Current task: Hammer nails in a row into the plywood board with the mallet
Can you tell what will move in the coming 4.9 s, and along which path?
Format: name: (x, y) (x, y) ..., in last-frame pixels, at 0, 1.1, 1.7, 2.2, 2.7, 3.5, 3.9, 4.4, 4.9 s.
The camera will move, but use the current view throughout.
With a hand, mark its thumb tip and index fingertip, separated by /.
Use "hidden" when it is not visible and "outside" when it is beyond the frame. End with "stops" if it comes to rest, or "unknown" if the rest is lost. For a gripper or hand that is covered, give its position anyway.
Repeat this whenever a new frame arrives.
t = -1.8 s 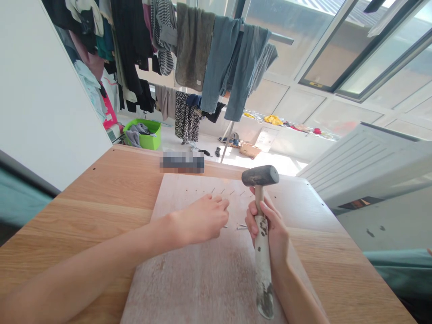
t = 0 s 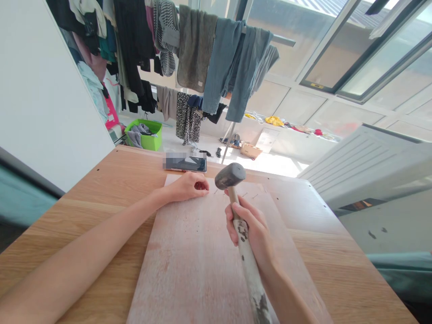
rubber mallet with white handle: (242, 232) (229, 240) (228, 236) (243, 228) (285, 234) (277, 236) stops
right hand: (233, 204)/(226, 206) (218, 210)/(215, 218) (218, 211)/(215, 220) (243, 208)/(235, 201) (285, 208)/(278, 201) (278, 209)/(271, 202) stops

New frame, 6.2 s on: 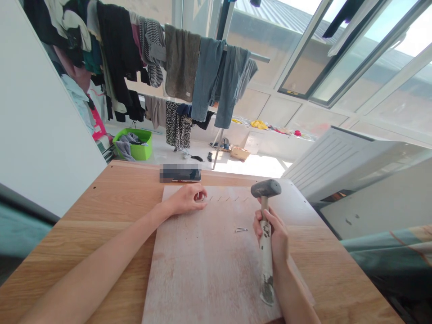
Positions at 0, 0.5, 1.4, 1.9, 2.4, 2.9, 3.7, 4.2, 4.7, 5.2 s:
rubber mallet with white handle: (266, 234) (266, 233) (266, 234) (267, 235) (267, 233) (270, 236) (271, 237) (270, 239) (267, 239) (255, 243)
small steel nail: (242, 229) (242, 229) (242, 229) (242, 229) (242, 229) (242, 229) (237, 228) (235, 228) (203, 199) (194, 198)
left hand: (205, 204)/(205, 200) (205, 204)/(205, 199) (205, 204)/(205, 200) (205, 204)/(205, 199) (205, 203)/(204, 200) (211, 202)/(211, 191) (251, 236)/(250, 240) (230, 227)/(237, 230) (207, 203)/(209, 202) (195, 198)/(196, 198)
right hand: (264, 210)/(259, 203) (265, 210)/(260, 203) (265, 210)/(260, 202) (265, 210)/(260, 202) (266, 209)/(260, 204) (270, 209)/(264, 204) (270, 212)/(267, 216) (270, 213)/(265, 207) (265, 214)/(259, 205) (249, 214)/(244, 215)

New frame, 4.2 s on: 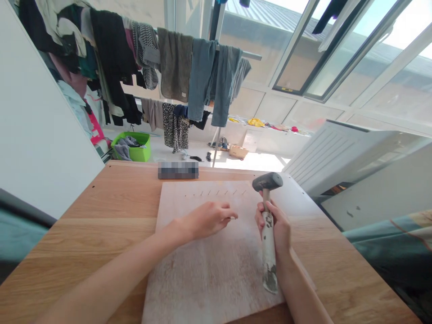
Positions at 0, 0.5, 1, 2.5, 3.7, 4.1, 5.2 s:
rubber mallet with white handle: (268, 227) (264, 227) (252, 230) (218, 232) (236, 222) stops
small steel nail: (233, 219) (201, 192) (191, 191) stops
small steel nail: (238, 222) (238, 222) (238, 222) hidden (216, 218) hidden hidden
left hand: (228, 218)/(236, 221) (204, 196)/(206, 195) (193, 192)/(194, 193) (195, 195)/(196, 187) (207, 221)/(209, 224) (205, 220)/(206, 224) (200, 220)/(202, 218)
right hand: (267, 202)/(261, 197) (262, 202)/(256, 195) (245, 202)/(241, 205) (212, 204)/(206, 202) (237, 196)/(233, 193) (237, 196)/(233, 202) (236, 196)/(233, 201)

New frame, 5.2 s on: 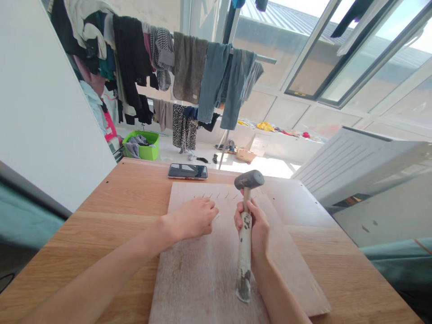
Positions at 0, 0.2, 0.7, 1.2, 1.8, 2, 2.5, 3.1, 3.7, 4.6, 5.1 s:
rubber mallet with white handle: (246, 228) (246, 228) (246, 228) (240, 231) (234, 234) (234, 235) (230, 237) (217, 238) (214, 241) (241, 241) (237, 258)
left hand: (208, 223)/(210, 221) (210, 226)/(211, 227) (208, 223)/(209, 223) (195, 197)/(197, 197) (195, 194)/(194, 194) (196, 194)/(195, 194) (192, 197)/(193, 196) (192, 197)/(195, 197) (191, 199)/(193, 198) (197, 189)/(196, 192) (195, 187)/(193, 191)
right hand: (248, 202)/(244, 206) (247, 202)/(244, 208) (248, 201)/(244, 205) (238, 203)/(231, 197) (229, 206)/(221, 200) (228, 206)/(220, 201) (223, 209)/(216, 204) (207, 212)/(203, 214) (204, 215)/(201, 216) (247, 210)/(236, 210) (250, 247)/(242, 241)

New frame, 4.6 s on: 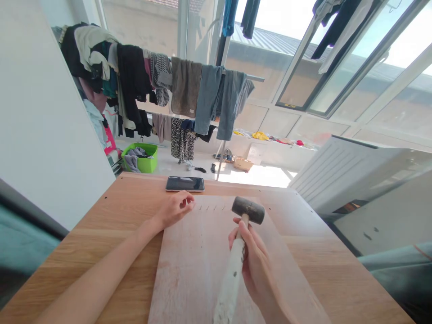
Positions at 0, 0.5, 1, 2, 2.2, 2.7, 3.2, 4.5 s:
rubber mallet with white handle: (238, 255) (235, 273) (232, 282) stops
plywood board: (217, 261) (217, 261) (217, 261) (294, 254) (298, 254) (283, 253) (227, 256) (211, 266)
left hand: (194, 202)/(193, 205) (192, 200)/(190, 204) (193, 203)/(192, 204) (303, 303)/(299, 280) outside/(305, 289) (288, 317)/(280, 295) (220, 259)/(223, 257) (218, 261)/(229, 241)
right hand: (240, 223)/(232, 223) (246, 261)/(239, 255) (269, 299)/(267, 274) (350, 284)/(343, 269) (350, 284)/(344, 271) (340, 293)/(329, 273) (303, 256)/(291, 250) (275, 255)/(274, 261)

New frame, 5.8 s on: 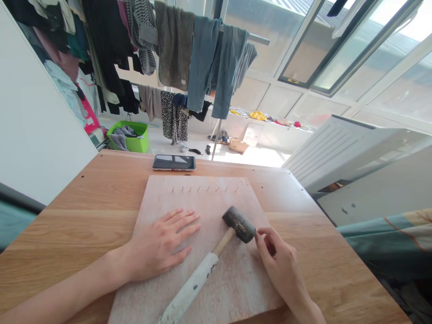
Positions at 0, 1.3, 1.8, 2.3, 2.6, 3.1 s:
rubber mallet with white handle: (209, 265) (261, 271) (279, 267) stops
left hand: (188, 247)/(204, 229) (177, 189)/(178, 186) (176, 190)/(176, 188) (213, 236)/(212, 239) (232, 277)/(236, 282) (233, 280)/(238, 284)
right hand: (257, 233)/(255, 238) (259, 272)/(265, 270) (270, 259)/(272, 244) (269, 257)/(264, 246) (271, 258)/(264, 247) (271, 258)/(266, 241)

